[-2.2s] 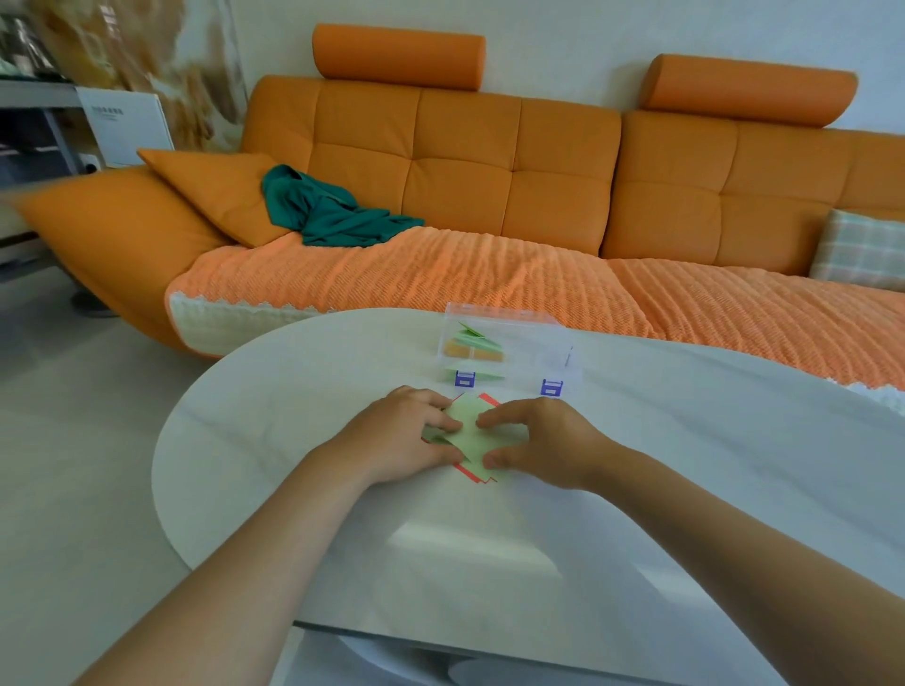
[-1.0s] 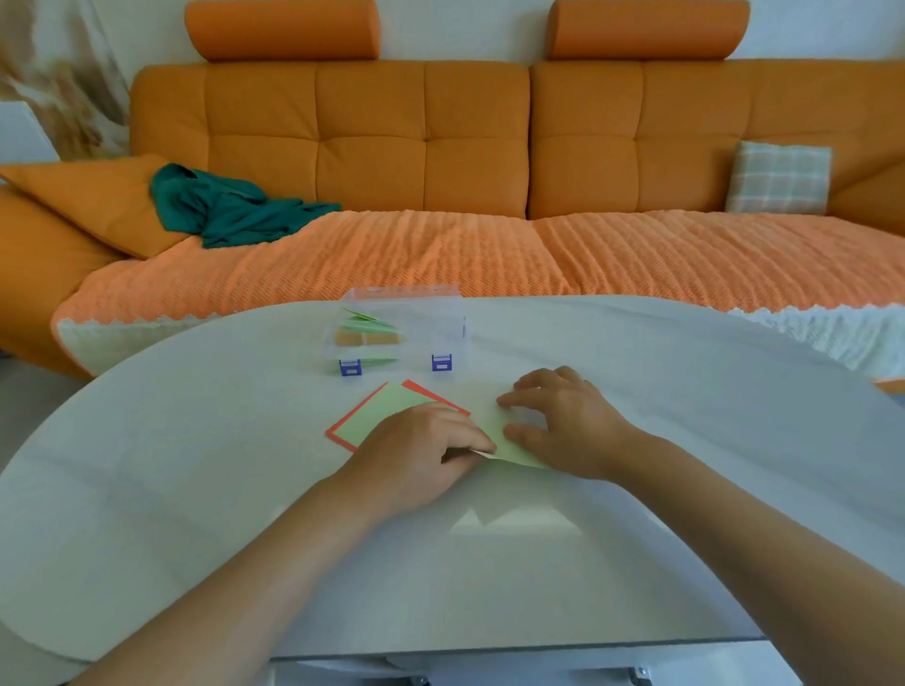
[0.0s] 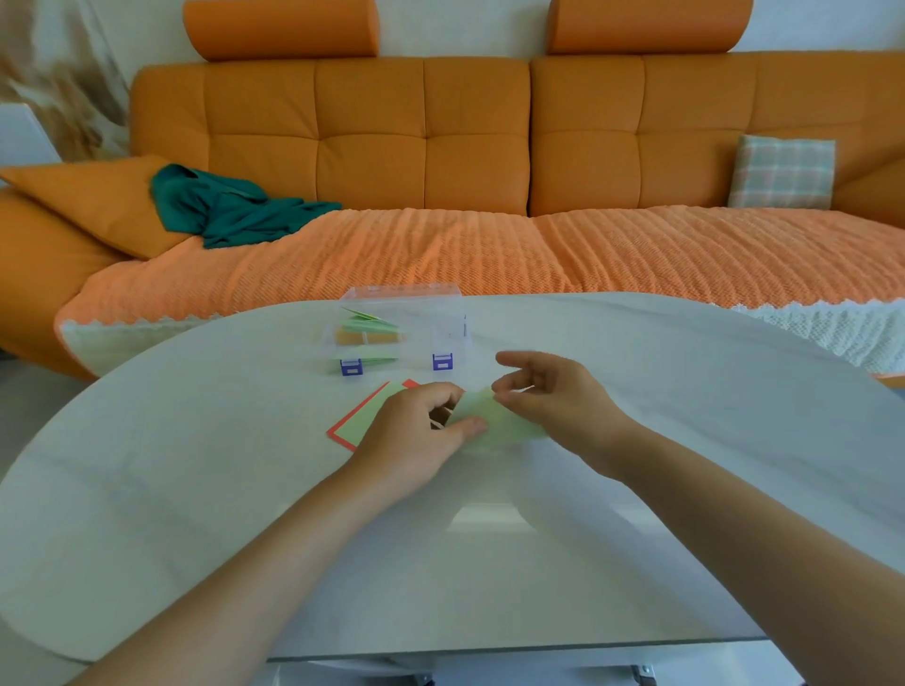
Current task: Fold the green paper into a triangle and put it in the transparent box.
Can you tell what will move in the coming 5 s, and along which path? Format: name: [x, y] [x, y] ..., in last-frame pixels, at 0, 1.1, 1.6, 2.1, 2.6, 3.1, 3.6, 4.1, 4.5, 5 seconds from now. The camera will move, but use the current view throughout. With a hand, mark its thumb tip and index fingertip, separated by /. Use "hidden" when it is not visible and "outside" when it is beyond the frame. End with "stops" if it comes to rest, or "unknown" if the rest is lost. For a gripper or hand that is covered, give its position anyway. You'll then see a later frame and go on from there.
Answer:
light green paper sheet: [492, 419] [488, 418] [495, 418] [495, 418] [503, 447] [500, 457] [515, 458] [511, 462] [504, 452] [496, 459]
left hand: [483, 419]/[480, 414] [478, 401]/[487, 381] [482, 397]/[488, 376] [481, 398]/[490, 375] [488, 419]/[494, 408] [503, 462]/[515, 449] [499, 480]/[513, 464] [524, 525]/[509, 480] [514, 516]/[516, 482] [479, 496]/[460, 495]
right hand: [501, 391]/[495, 362] [498, 399]/[488, 402] [501, 387]/[492, 401] [505, 386]/[488, 383] [511, 419]/[519, 441] [504, 417]/[509, 429] [537, 427]/[496, 435] [527, 433]/[498, 436] [541, 483]/[525, 488] [536, 489]/[534, 499]

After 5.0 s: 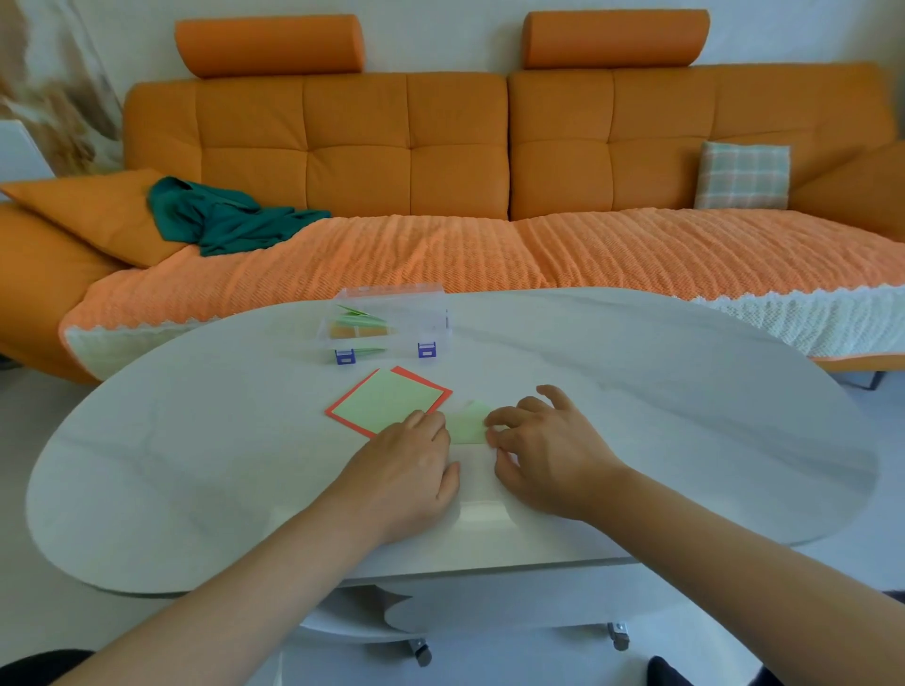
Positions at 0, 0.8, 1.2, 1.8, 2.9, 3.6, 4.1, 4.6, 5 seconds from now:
light green paper sheet: [471, 426] [460, 415] [475, 418] [500, 424] [468, 405] [472, 428] [467, 429] [440, 399] [450, 416]
left hand: [456, 453]/[441, 458] [475, 459]/[482, 428] [488, 468]/[488, 434] [481, 440]/[491, 421] [446, 408]/[462, 402] [466, 398]/[467, 408] [465, 399]/[462, 405] [425, 381]/[424, 389] [454, 385]/[454, 395]
right hand: [505, 448]/[505, 460] [490, 445]/[471, 437] [505, 444]/[491, 449] [543, 438]/[532, 445] [482, 411]/[478, 409] [489, 400]/[487, 401] [475, 401]/[476, 407] [501, 368]/[494, 369] [462, 389]/[462, 397]

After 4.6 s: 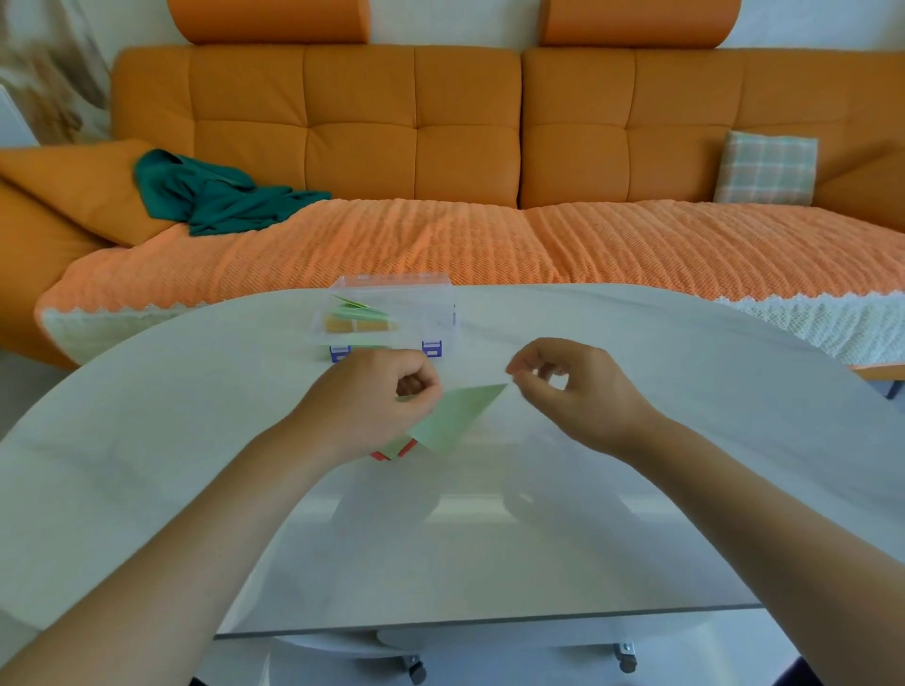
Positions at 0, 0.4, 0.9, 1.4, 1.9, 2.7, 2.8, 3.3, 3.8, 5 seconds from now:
light green paper sheet: [450, 412] [460, 431] [475, 394] [464, 454] [454, 397] [472, 390] [472, 392] [486, 404] [492, 408] [499, 456]
left hand: [433, 390]/[431, 400] [467, 397]/[465, 408] [416, 397]/[413, 407] [459, 404]/[472, 407] [438, 381]/[448, 388] [457, 379]/[470, 374] [455, 378]/[465, 376] [466, 392]/[474, 368] [466, 393]/[473, 382] [459, 446]/[484, 451]
right hand: [520, 377]/[512, 377] [475, 400]/[475, 409] [504, 373]/[499, 382] [483, 416]/[481, 387] [510, 411]/[469, 388] [480, 385]/[492, 390] [483, 383]/[490, 376] [494, 392]/[489, 389] [496, 388]/[495, 392] [483, 435]/[498, 435]

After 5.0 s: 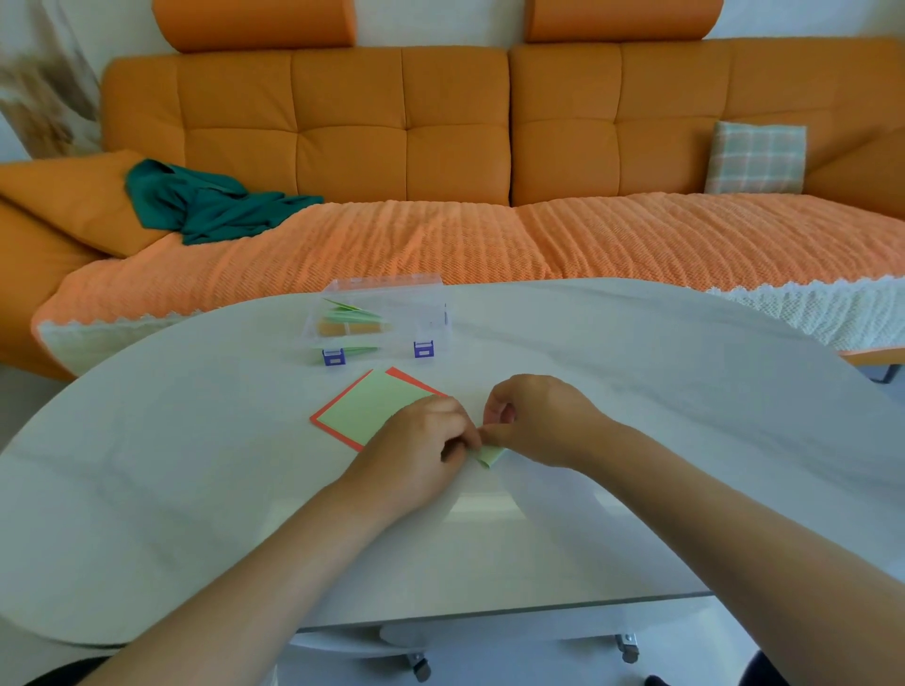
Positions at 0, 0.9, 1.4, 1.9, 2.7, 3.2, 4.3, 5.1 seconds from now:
light green paper sheet: [491, 451] [499, 455] [511, 436] [504, 451] [493, 448] [492, 434] [461, 426] [454, 426]
left hand: [451, 443]/[477, 447] [480, 467]/[513, 446] [485, 478]/[508, 450] [501, 474]/[519, 444] [492, 476]/[496, 441] [472, 426]/[480, 437] [449, 402]/[443, 424] [446, 400]/[454, 409]
right hand: [475, 431]/[490, 431] [504, 438]/[502, 434] [545, 403]/[532, 406] [515, 434]/[517, 429] [513, 430]/[512, 427] [502, 437]/[493, 434] [491, 399]/[489, 409] [463, 395]/[469, 407]

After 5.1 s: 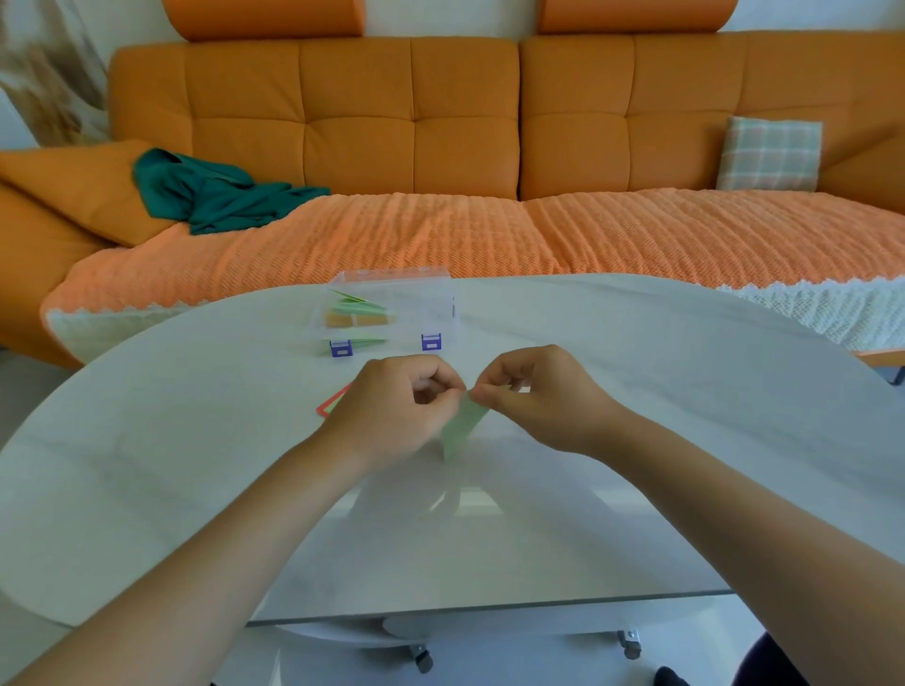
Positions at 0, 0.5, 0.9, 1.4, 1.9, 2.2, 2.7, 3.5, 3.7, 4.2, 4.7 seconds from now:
light green paper sheet: [462, 420] [474, 392] [464, 383] [478, 413] [510, 366] [479, 389] [454, 360] [351, 327] [351, 330] [357, 340] [357, 340]
left hand: [454, 393]/[462, 402] [422, 385]/[421, 399] [454, 366]/[462, 366] [473, 388]/[474, 407] [446, 413]/[454, 430] [462, 370]/[466, 368] [407, 380]/[409, 392] [310, 337]/[309, 316] [311, 336]/[309, 321] [309, 341]/[304, 316] [368, 411]/[373, 362]
right hand: [471, 389]/[477, 401] [497, 363]/[495, 376] [491, 362]/[490, 376] [479, 374]/[477, 388] [521, 328]/[513, 345] [483, 350]/[480, 366] [474, 347]/[476, 359] [356, 316]/[365, 319] [358, 317]/[372, 319] [338, 309]/[347, 317] [375, 429]/[373, 384]

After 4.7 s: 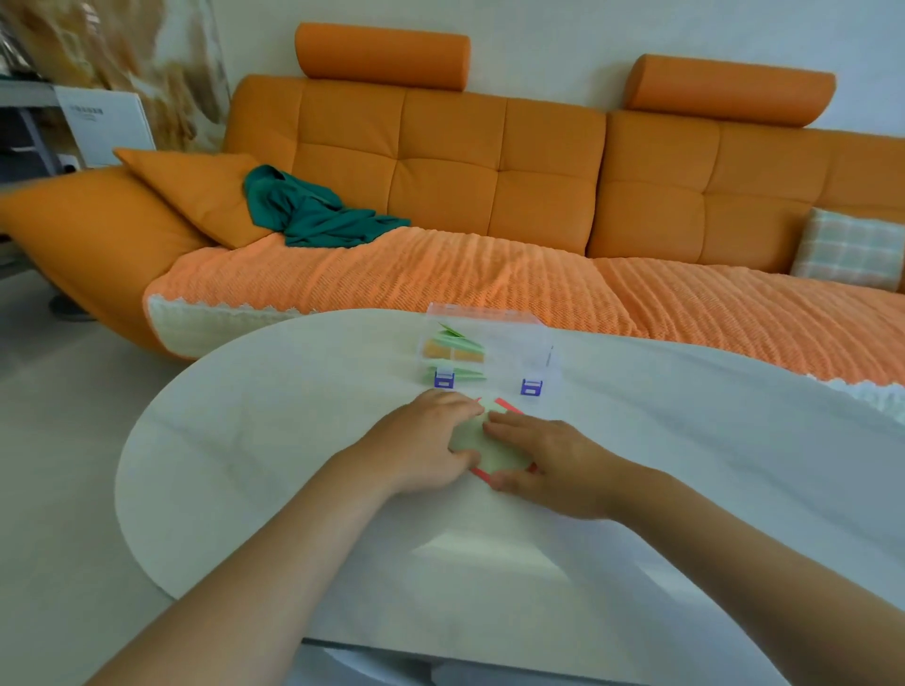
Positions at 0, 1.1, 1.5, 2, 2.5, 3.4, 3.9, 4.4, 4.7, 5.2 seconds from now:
light green paper sheet: [488, 443] [552, 436] [654, 465] [760, 486] [833, 480] [797, 472] [786, 473] [777, 470] [780, 471] [794, 478]
left hand: [477, 450]/[482, 401] [494, 464]/[496, 433] [546, 471]/[568, 465] [598, 496]/[612, 494] [622, 462]/[613, 474] [610, 476]/[602, 419] [611, 448]/[609, 449] [594, 443]/[601, 408] [596, 443]/[601, 410] [603, 445]/[611, 418]
right hand: [488, 471]/[481, 424] [530, 448]/[521, 450] [573, 435]/[566, 463] [647, 462]/[641, 456] [637, 452]/[630, 461] [624, 450]/[626, 467] [614, 449]/[613, 467] [625, 448]/[603, 464] [625, 446]/[605, 462] [630, 438]/[600, 436]

